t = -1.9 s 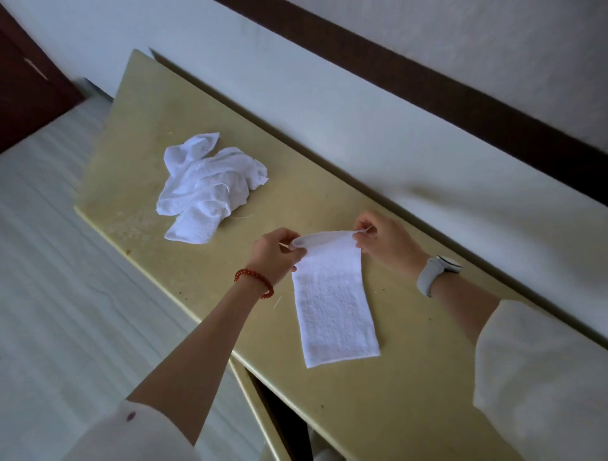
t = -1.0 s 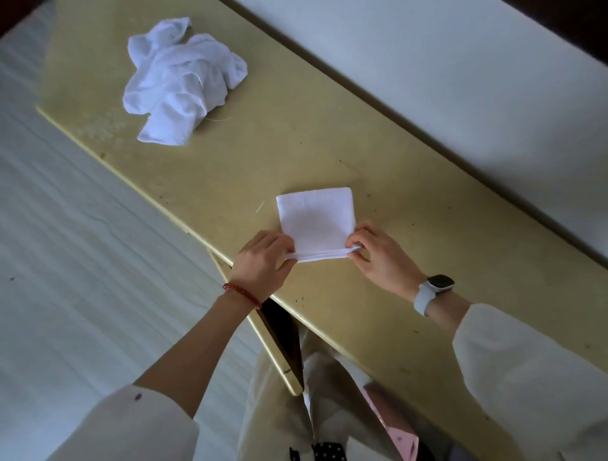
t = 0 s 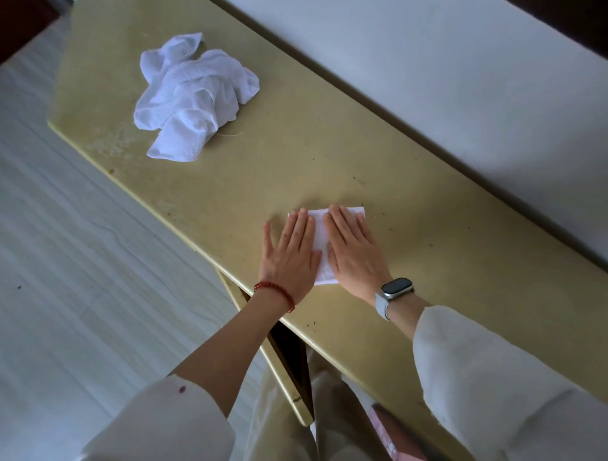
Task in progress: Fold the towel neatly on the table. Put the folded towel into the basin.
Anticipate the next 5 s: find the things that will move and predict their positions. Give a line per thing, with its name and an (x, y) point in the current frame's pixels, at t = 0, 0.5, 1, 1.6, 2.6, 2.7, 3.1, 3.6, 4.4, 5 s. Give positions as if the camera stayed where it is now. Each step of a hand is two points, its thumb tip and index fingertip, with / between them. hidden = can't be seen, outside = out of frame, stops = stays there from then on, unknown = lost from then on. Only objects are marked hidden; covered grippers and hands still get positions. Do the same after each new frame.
white towel: (325, 244) (326, 247) (338, 239) (354, 237) (363, 250) (367, 251) (340, 229) (78, 267) outside hidden
left hand: (312, 250)/(301, 228) (295, 228)/(298, 205) (300, 264)/(303, 264) (339, 217)/(328, 196) (342, 246)/(319, 237) (342, 245)/(329, 243) (282, 192)/(324, 197) outside/(8, 266) unknown
right hand: (331, 242)/(331, 219) (344, 245)/(344, 222) (363, 252)/(363, 255) (399, 255)/(399, 263) (390, 241)/(402, 251) (394, 238)/(395, 245) (368, 206)/(367, 205) (95, 194)/(101, 209) unknown

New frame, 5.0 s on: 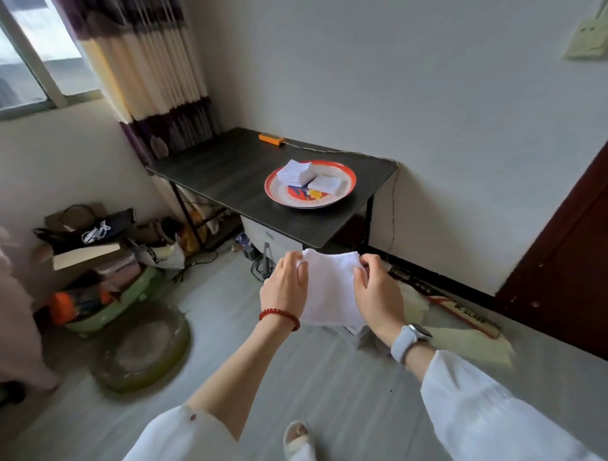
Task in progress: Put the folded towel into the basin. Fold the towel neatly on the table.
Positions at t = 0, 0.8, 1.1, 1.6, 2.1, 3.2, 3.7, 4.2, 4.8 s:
white towel: (332, 288) (303, 154) (316, 153) (320, 161) (320, 161) (320, 163) (320, 156) (315, 150) hidden
left hand: (302, 259)/(300, 257) (300, 158)/(300, 160) (314, 159)/(315, 162) (316, 171)/(318, 170) (318, 169)/(318, 171) (316, 180)/(323, 173) (321, 174)/(326, 171) (400, 163)/(412, 163) unknown
right hand: (359, 266)/(359, 262) (326, 165)/(327, 166) (336, 168)/(337, 169) (337, 173)/(340, 175) (340, 175)/(343, 177) (326, 184)/(336, 186) (335, 173)/(339, 171) (415, 181)/(421, 182) unknown

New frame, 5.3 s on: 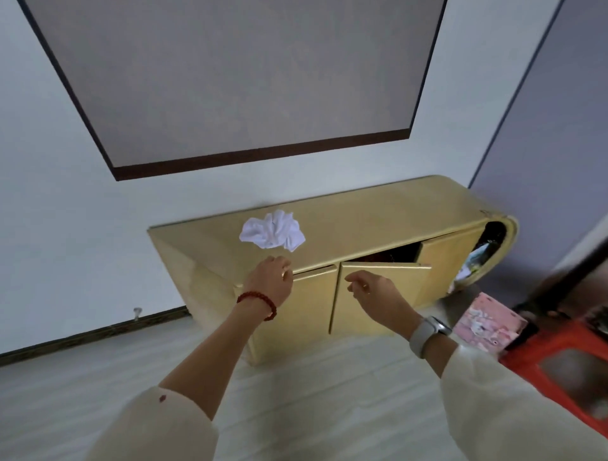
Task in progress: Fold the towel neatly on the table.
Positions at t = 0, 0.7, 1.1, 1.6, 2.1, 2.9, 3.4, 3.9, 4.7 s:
white towel: hidden (283, 222) (279, 212) (293, 154) (362, 163) (346, 190) (357, 224) (352, 229) (351, 228)
left hand: (287, 269)/(287, 265) (284, 238)/(277, 245) (276, 203)/(275, 206) (284, 127)/(290, 123) (344, 134)/(349, 131) (337, 207)/(339, 206) (334, 229)/(333, 231) (322, 228)/(321, 231) (321, 228)/(319, 231)
right hand: (355, 282)/(345, 279) (322, 221)/(317, 225) (290, 207)/(281, 203) (292, 141)/(290, 142) (351, 151)/(355, 153) (376, 181)/(371, 183) (372, 204)/(372, 208) (361, 204)/(358, 207) (359, 205)/(359, 205)

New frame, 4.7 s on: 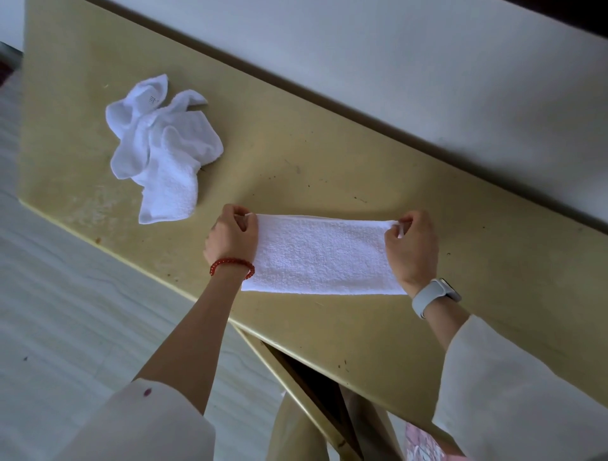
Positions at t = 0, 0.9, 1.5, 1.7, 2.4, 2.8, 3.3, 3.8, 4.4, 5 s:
white towel: (323, 255) (324, 253) (313, 266) (315, 270) (315, 271) (301, 251) (308, 263) stops
left hand: (246, 214)/(245, 213) (295, 261)/(286, 231) (259, 233)/(256, 199) (257, 225)/(242, 209) (251, 215)/(250, 211) (246, 209)/(248, 203) (291, 305)/(297, 303) (294, 311)/(295, 311) (290, 313)/(293, 318) (293, 276)/(285, 257)
right hand: (400, 223)/(402, 221) (357, 243)/(358, 220) (387, 313)/(386, 291) (383, 283)/(385, 292) (300, 187)/(292, 183) (315, 184)/(304, 178) (359, 277)/(348, 277) (361, 280)/(351, 282) (364, 290)/(360, 288) (317, 263)/(308, 240)

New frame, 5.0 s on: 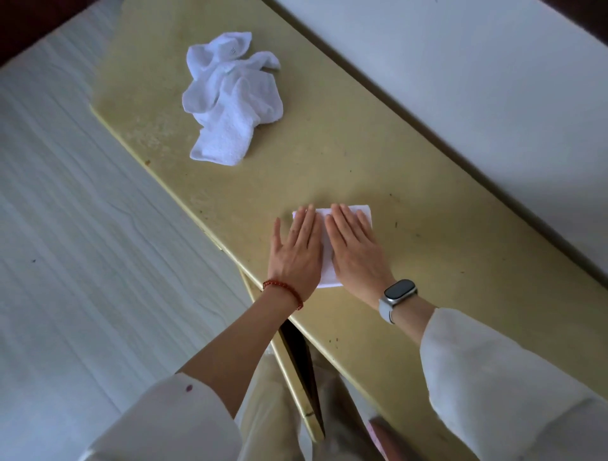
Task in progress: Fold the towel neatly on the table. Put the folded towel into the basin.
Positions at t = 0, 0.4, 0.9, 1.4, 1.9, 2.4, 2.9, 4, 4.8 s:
white towel: (329, 245) (332, 246) (341, 248) (339, 249) (357, 266) (339, 243) hidden hidden hidden
left hand: (312, 248)/(309, 230) (317, 249)/(301, 218) (320, 221)/(327, 188) (319, 244)/(286, 230) (326, 262)/(302, 241) (321, 261)/(312, 226) outside unknown
right hand: (338, 242)/(335, 221) (352, 240)/(354, 218) (363, 210)/(355, 209) (368, 252)/(356, 237) (374, 277)/(373, 276) (368, 226)/(368, 228) outside unknown

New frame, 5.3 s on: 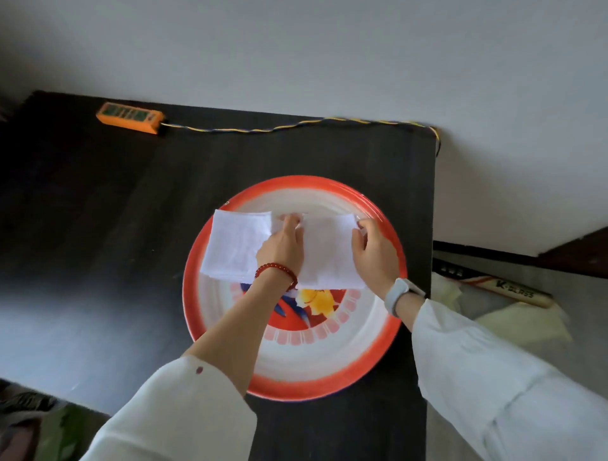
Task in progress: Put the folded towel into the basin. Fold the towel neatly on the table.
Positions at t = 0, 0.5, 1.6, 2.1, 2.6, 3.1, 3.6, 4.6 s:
white towel: (329, 251) (326, 248) (326, 253) (351, 337) hidden hidden hidden hidden
left hand: (296, 222)/(296, 216) (300, 229)/(301, 216) (324, 249)/(323, 221) outside unknown
right hand: (354, 228)/(354, 227) (353, 231)/(355, 229) (347, 251)/(349, 233) outside unknown

